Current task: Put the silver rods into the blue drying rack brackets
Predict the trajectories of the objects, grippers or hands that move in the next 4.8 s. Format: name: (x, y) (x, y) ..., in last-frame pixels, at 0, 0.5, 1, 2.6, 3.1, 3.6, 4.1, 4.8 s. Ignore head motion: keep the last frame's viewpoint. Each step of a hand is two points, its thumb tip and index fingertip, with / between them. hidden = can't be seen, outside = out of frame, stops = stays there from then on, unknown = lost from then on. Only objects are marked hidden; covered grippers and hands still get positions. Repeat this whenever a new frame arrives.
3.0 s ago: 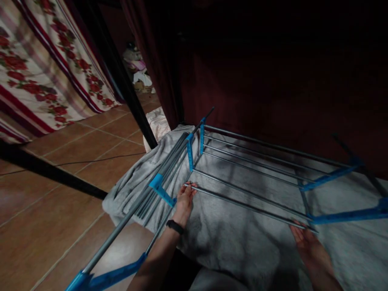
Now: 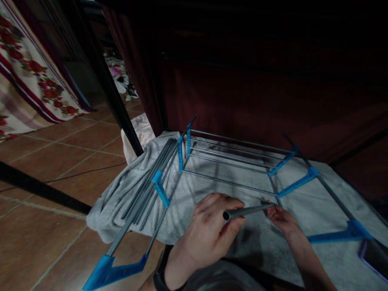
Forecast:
silver metal rod: (255, 209) (268, 220) (257, 212) (241, 196) (241, 200) (238, 200) (230, 196) (221, 189)
left hand: (245, 220)/(250, 213) (267, 266)/(267, 250) (246, 243)/(253, 237) (203, 194)/(208, 187) (202, 197)/(209, 193) (200, 196)/(207, 192) (195, 191)/(200, 187) (192, 189)/(195, 185)

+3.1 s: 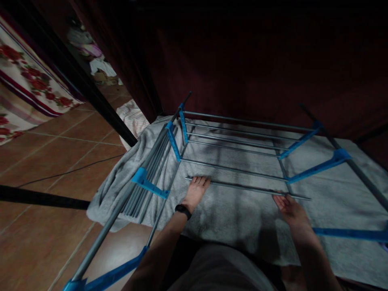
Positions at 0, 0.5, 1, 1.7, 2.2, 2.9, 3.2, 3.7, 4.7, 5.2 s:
silver metal rod: (244, 188) (241, 188) (232, 184) (222, 177) (222, 175) (222, 175) (223, 175) (221, 174) (232, 164) (228, 162)
left hand: (202, 186)/(209, 181) (199, 185)/(207, 181) (194, 181)/(199, 176) (191, 178)/(195, 174) (191, 178)/(194, 174) (192, 177)/(194, 174) (192, 177)/(194, 175) (192, 177)/(195, 174) (193, 160)/(199, 157) (191, 159)/(197, 155)

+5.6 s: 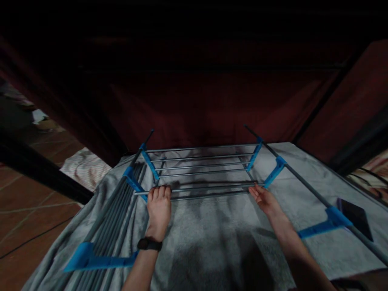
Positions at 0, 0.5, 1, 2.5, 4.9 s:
silver metal rod: (201, 188) (209, 184) (209, 186) (206, 191) (204, 192)
left hand: (165, 194)/(170, 188) (170, 189)/(175, 186) (171, 188)/(176, 187) (152, 204)/(145, 194) (126, 184)/(138, 193)

